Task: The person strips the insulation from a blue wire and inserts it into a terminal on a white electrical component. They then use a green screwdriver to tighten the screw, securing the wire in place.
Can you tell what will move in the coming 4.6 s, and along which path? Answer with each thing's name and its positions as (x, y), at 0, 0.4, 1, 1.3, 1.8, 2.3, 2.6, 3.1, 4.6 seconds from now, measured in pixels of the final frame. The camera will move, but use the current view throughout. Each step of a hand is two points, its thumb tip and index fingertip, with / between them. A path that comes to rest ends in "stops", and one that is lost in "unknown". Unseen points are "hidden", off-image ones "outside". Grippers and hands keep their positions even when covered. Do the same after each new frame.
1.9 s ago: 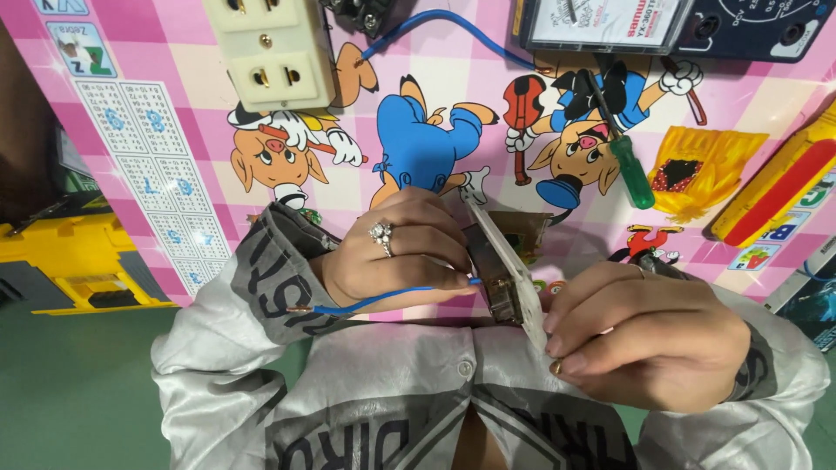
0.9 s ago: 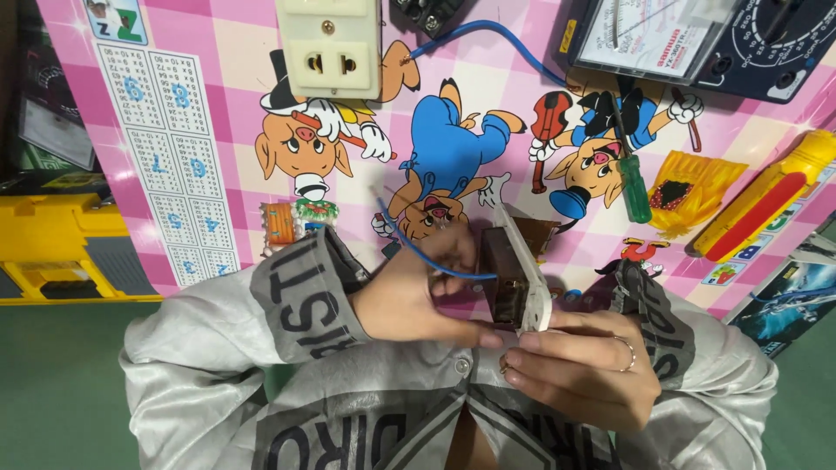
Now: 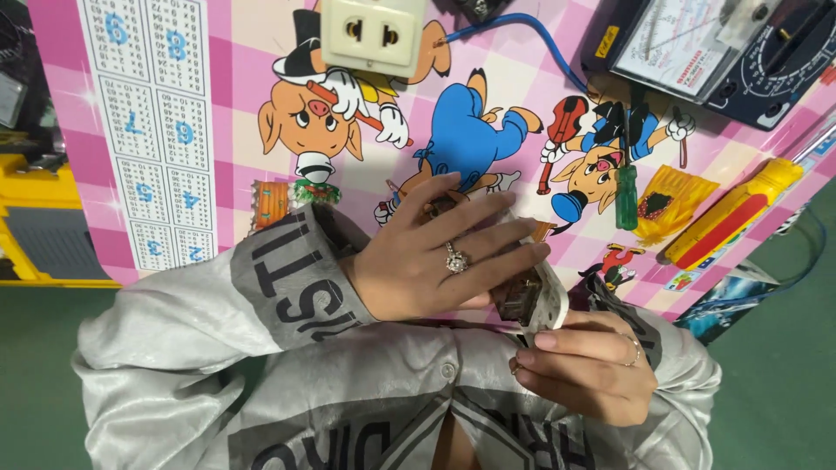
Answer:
white electrical socket with dark back: (525, 285) (514, 293) (503, 288) (533, 290) (508, 296) (517, 295) stops
short blue wire: (393, 188) (376, 194) (446, 194) (476, 194) (549, 238) (567, 234) stops
small brass screw: (515, 366) hidden hidden hidden (595, 332) (569, 324) (561, 323) (547, 317) hidden
left hand: (514, 257)/(543, 244) (504, 285)/(530, 247) (497, 260)/(526, 255) (487, 331)/(537, 297) (501, 298)/(520, 292) (501, 298)/(528, 290) stops
right hand: (521, 369)/(522, 375) (599, 387)/(620, 395) (554, 352)/(552, 328) (574, 364)/(589, 350) (593, 348)/(603, 336) (580, 325)/(580, 316) (566, 339)/(572, 325) (563, 330)/(553, 320) (580, 318)/(550, 320)

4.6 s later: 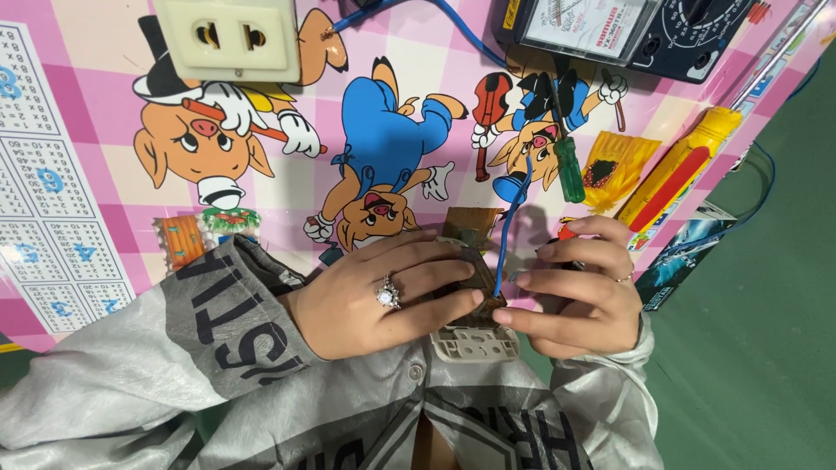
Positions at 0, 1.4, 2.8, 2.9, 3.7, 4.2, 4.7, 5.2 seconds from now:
white electrical socket with dark back: (468, 298) (458, 296) (496, 244) (497, 242) (469, 271) (473, 274) (481, 278) (481, 281)
short blue wire: (507, 225) (479, 209) (535, 165) (535, 163) (497, 194) (505, 194) (511, 195) (512, 197)
green screwdriver: (566, 144) (552, 177) (634, 305) (637, 305) (643, 251) (565, 337) (557, 329) (564, 324)
left hand: (452, 305)/(472, 298) (433, 297)/(453, 289) (476, 237)/(499, 225) (478, 240)/(498, 222) (463, 274)/(476, 257) (469, 278)/(483, 253) (469, 274)/(489, 256) (471, 281)/(487, 260)
right hand: (529, 310)/(500, 316) (563, 199)/(584, 188) (662, 361)/(653, 324) (663, 362)/(661, 328) (675, 344)/(676, 294) (594, 425)/(580, 366) (580, 413)/(567, 355) (589, 409)/(571, 348)

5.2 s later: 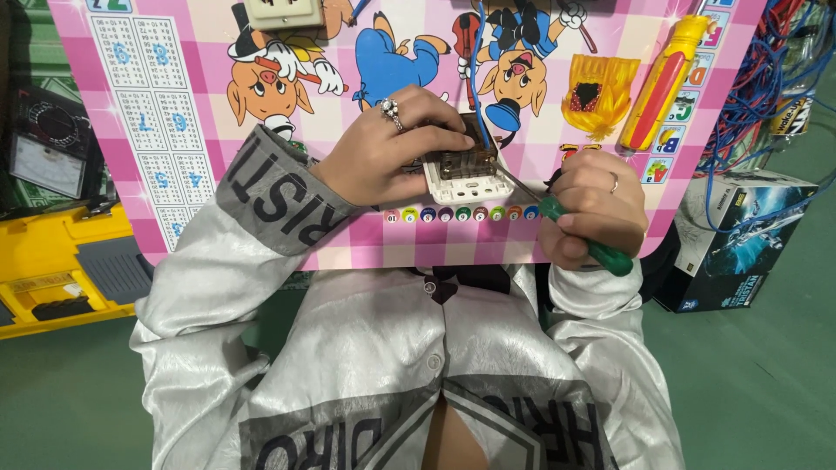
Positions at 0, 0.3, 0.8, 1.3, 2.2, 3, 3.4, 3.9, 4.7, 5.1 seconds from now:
short blue wire: (474, 78) (474, 78) (476, 77) (477, 77) (479, 78) (480, 81) (474, 78) (476, 77) (456, 80) (456, 81)
green screwdriver: (559, 214) (615, 200) (537, 179) (521, 179) (521, 166) (533, 129) (536, 119) (535, 165) (547, 128) (543, 128)
right hand: (572, 256)/(561, 224) (650, 211)/(627, 210) (519, 158)/(494, 159) (505, 152)/(498, 155) (519, 160)/(509, 165) (494, 175)/(500, 161) (494, 158)/(497, 147) (525, 130)/(493, 158) (499, 163)/(504, 150) (498, 162)/(499, 151)

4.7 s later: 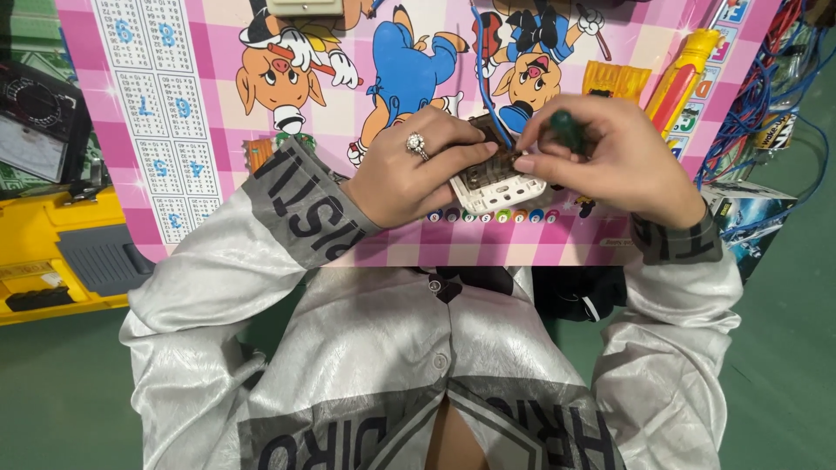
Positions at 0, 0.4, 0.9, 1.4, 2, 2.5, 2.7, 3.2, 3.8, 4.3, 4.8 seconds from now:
green screwdriver: (567, 132) (563, 132) (559, 134) (553, 134) (652, 120) (599, 222) (593, 217) (586, 215) (581, 208) (571, 213) (592, 213)
left hand: (480, 171)/(490, 142) (479, 166)/(491, 144) (479, 166)/(491, 143) (480, 166)/(490, 141) (473, 159)/(488, 139) (472, 153)/(489, 137) (473, 154)/(489, 138) (476, 160)/(489, 137) (470, 152)/(491, 137) stops
right hand: (516, 165)/(522, 152) (515, 164)/(515, 152) (515, 161)/(513, 151) (513, 161)/(510, 152) (645, 120)/(621, 92) (611, 245)/(618, 222) (605, 237)/(610, 218) (593, 235)/(595, 220) (574, 222)/(603, 211) (577, 227)/(591, 218) (588, 227)/(610, 219)

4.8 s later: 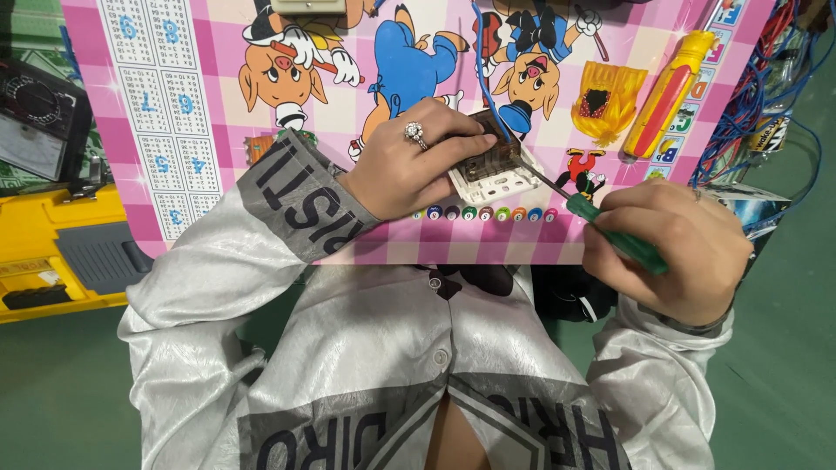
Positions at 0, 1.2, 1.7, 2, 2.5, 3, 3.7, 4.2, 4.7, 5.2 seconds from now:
green screwdriver: (588, 213) (585, 210) (585, 209) (580, 210) (595, 209) (577, 208) (578, 206) (577, 208) (570, 206) (594, 222)
left hand: (470, 151)/(487, 136) (469, 150)/(488, 136) (471, 153)/(487, 136) (470, 153)/(487, 136) (474, 157)/(488, 135) (473, 155)/(487, 136) (473, 154)/(488, 136) (481, 167)/(490, 140) (469, 166)/(488, 141) (470, 161)/(488, 141)
right hand: (584, 227)/(606, 218) (576, 221)/(597, 218) (574, 225)/(597, 215) (571, 228)/(595, 217) (586, 233)/(613, 220) (573, 224)/(595, 219) (577, 218)/(595, 218) (573, 223)/(597, 218) (576, 206)/(611, 235) (581, 243)/(611, 235)

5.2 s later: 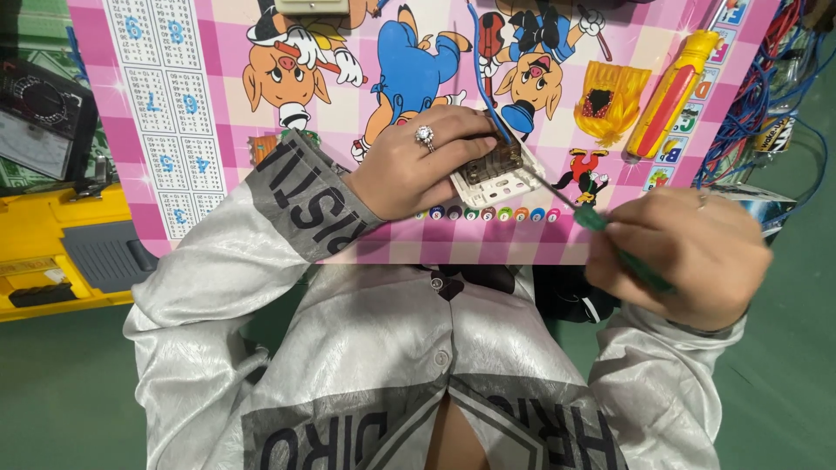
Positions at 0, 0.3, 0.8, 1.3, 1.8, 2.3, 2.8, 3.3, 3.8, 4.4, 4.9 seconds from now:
white electrical socket with dark back: (491, 162) (491, 162) (491, 162) (488, 167) (488, 168) (483, 174) (468, 215) (479, 168) (472, 158) stops
short blue wire: (477, 74) (475, 75) (475, 76) (479, 79) (481, 82) (497, 94) (484, 143) (437, 95) (439, 84) stops
green screwdriver: (596, 222) (565, 217) (633, 191) (575, 156) (553, 157) (647, 147) (552, 190) (584, 229) (546, 242) (540, 232) (546, 227)
left hand: (472, 161)/(489, 141) (475, 165)/(488, 140) (473, 165)/(488, 141) (477, 173)/(491, 144) (476, 177)/(491, 148) (474, 180)/(486, 154) (471, 231)/(478, 203) (466, 169)/(489, 145) (472, 170)/(490, 152) stops
right hand: (583, 243)/(613, 236) (559, 238)/(587, 239) (625, 181)/(624, 190) (515, 178)/(542, 155) (512, 170)/(531, 162) (658, 162)/(657, 107) (535, 187)/(538, 176) (579, 243)/(589, 223) (540, 246)/(545, 240) (535, 229)/(533, 229) (542, 230)/(542, 228)

